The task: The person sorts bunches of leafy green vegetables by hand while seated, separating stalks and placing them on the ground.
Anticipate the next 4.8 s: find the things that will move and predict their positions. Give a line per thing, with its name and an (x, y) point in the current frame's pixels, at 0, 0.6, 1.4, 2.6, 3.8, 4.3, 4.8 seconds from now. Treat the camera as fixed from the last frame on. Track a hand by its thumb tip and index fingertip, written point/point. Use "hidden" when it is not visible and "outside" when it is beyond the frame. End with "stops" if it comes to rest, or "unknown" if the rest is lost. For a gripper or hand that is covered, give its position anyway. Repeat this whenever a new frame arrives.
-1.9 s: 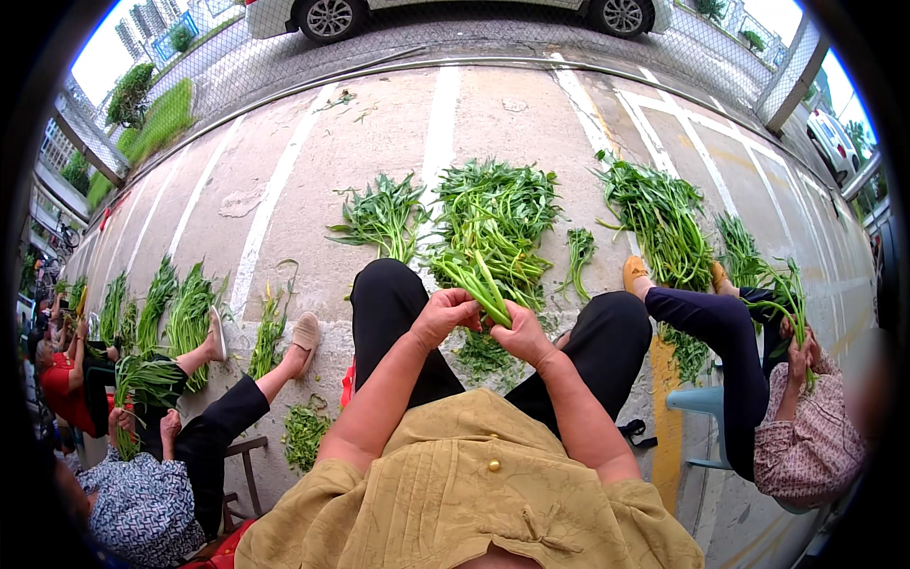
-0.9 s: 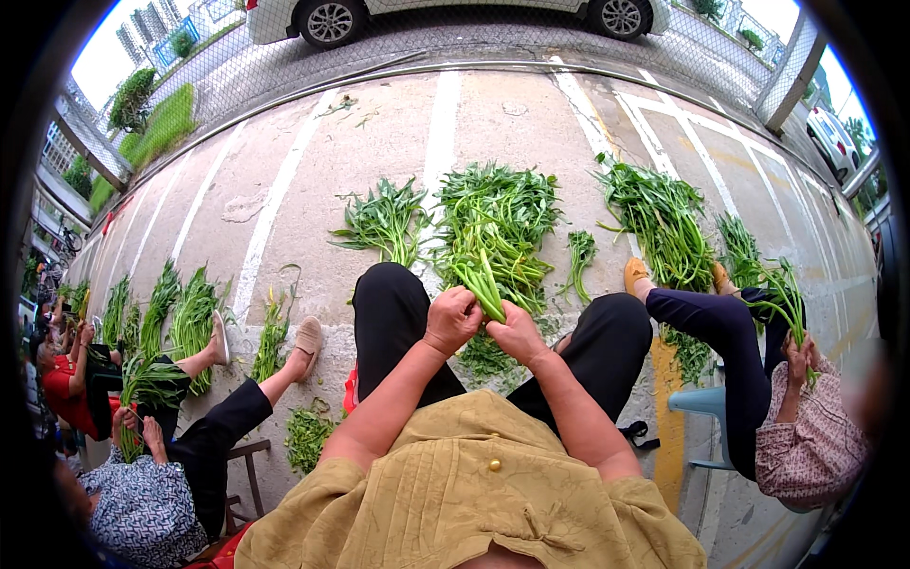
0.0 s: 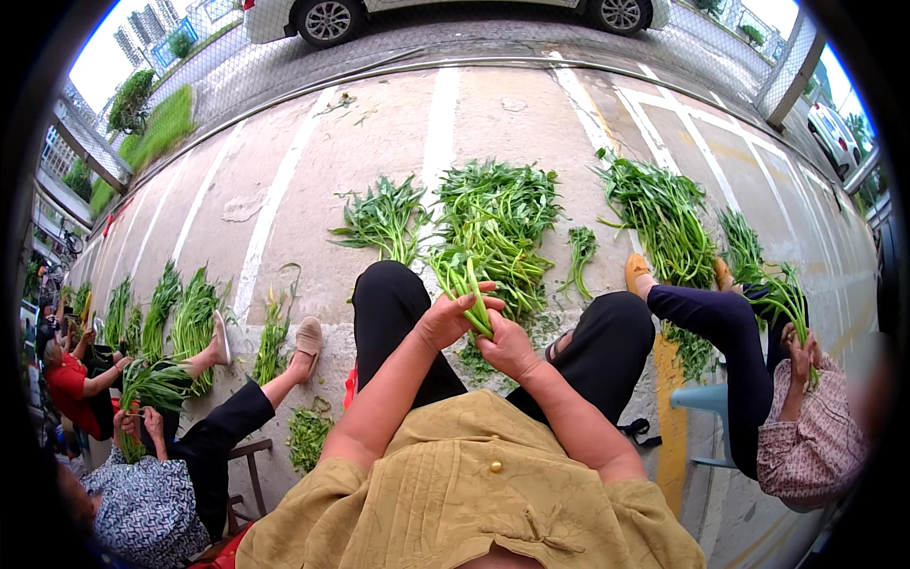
left hand: (470, 294)/(493, 285) (471, 296)/(481, 297) (474, 329)/(483, 332) (462, 312)/(471, 324) (443, 291)/(459, 298) (449, 295)/(462, 304) (460, 314)/(468, 325)
right hand: (480, 336)/(480, 316) (491, 331)/(496, 312) (555, 268)/(541, 273) (586, 273)/(582, 278) (507, 317)/(510, 308) (521, 305)/(515, 307) (563, 287)/(555, 289)

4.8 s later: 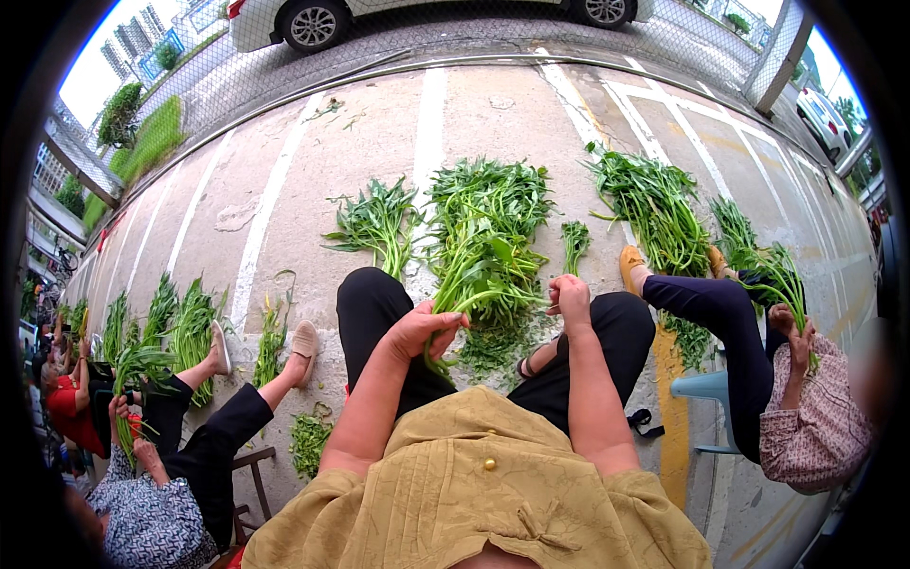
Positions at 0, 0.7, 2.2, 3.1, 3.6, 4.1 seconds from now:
right hand: (558, 281)/(551, 284) (545, 287)/(544, 282) (547, 284)/(537, 286) (518, 296)/(517, 289) (510, 301)/(508, 303) (536, 288)/(531, 291)

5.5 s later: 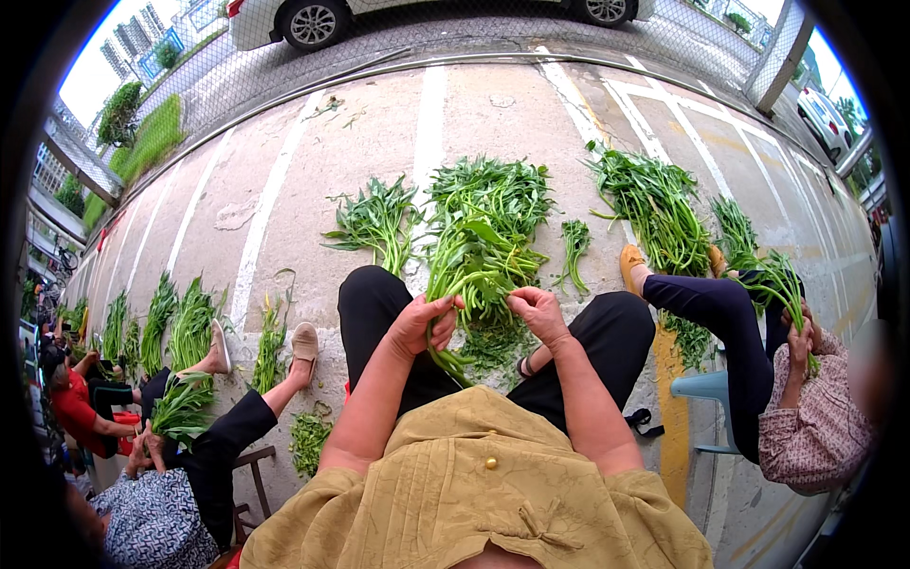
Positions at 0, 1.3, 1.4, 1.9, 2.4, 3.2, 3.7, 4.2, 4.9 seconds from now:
bunch of leafy green stalks: (455, 277) (465, 281) (477, 279) (488, 279) (484, 283) (460, 296) (458, 291) (461, 292) (463, 284)
left hand: (448, 296)/(462, 305) (486, 319)/(487, 311) (498, 333)/(498, 317) (497, 345)/(499, 334) (477, 300)/(478, 284) (478, 271)/(477, 269) (449, 263)/(452, 263) (451, 246)/(453, 246) (501, 304)/(506, 290)
right hand: (510, 299)/(508, 297) (490, 297)/(479, 302) (477, 307)/(469, 308) (474, 311)/(475, 302) (477, 318)/(485, 305) (472, 335)/(478, 323) stops

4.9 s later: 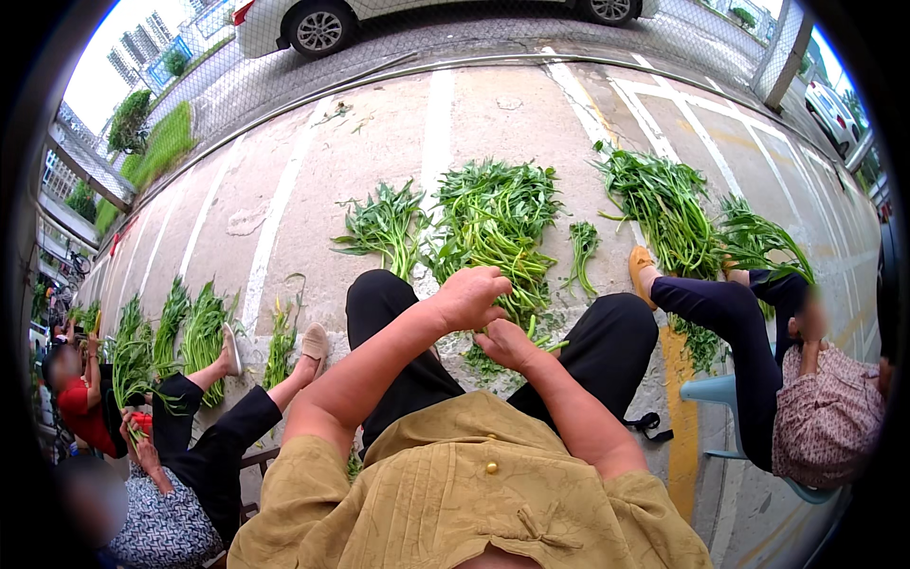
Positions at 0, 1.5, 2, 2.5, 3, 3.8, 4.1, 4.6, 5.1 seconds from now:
bunch of leafy green stalks: (466, 289) (479, 288) (485, 288) (504, 275) (472, 274) (470, 282) (472, 282) (480, 285) (454, 286)
left hand: (502, 309)/(507, 295) (477, 252)/(474, 254) (478, 256)/(470, 257) (471, 283)/(450, 291) (493, 309)/(497, 306) (478, 313)/(482, 312) (478, 315)/(482, 314) (484, 323)/(487, 323) (459, 322)/(464, 320)
right hand: (477, 340)/(481, 322) (484, 318)/(485, 314) (487, 316)/(486, 312) (497, 303)/(496, 299) (469, 330)/(464, 322) (509, 299)/(509, 291) (512, 299)/(511, 296) (514, 299)/(512, 297) (517, 297)/(514, 288)

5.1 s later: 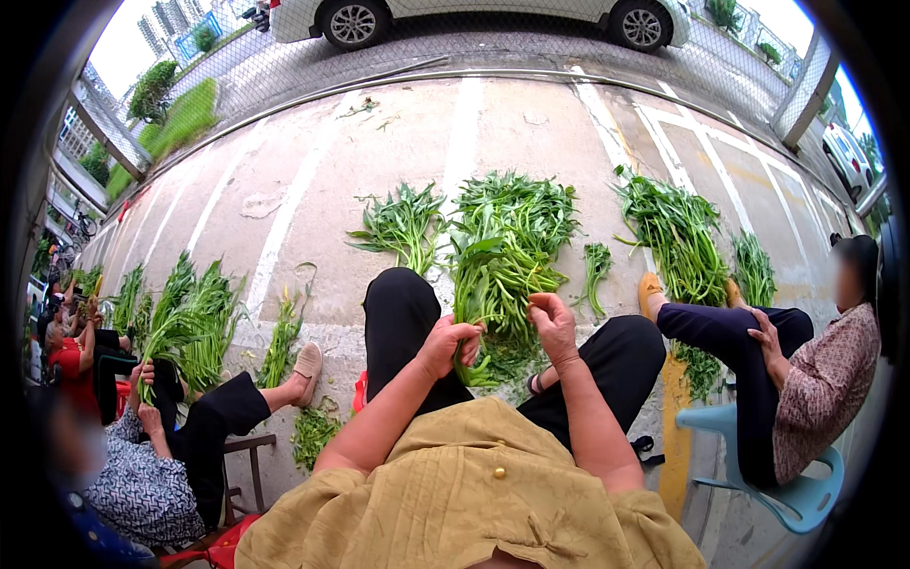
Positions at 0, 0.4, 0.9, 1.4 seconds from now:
right hand: (533, 309)/(531, 300) (509, 324)/(508, 318) (513, 323)/(511, 319) (529, 315)/(527, 310)

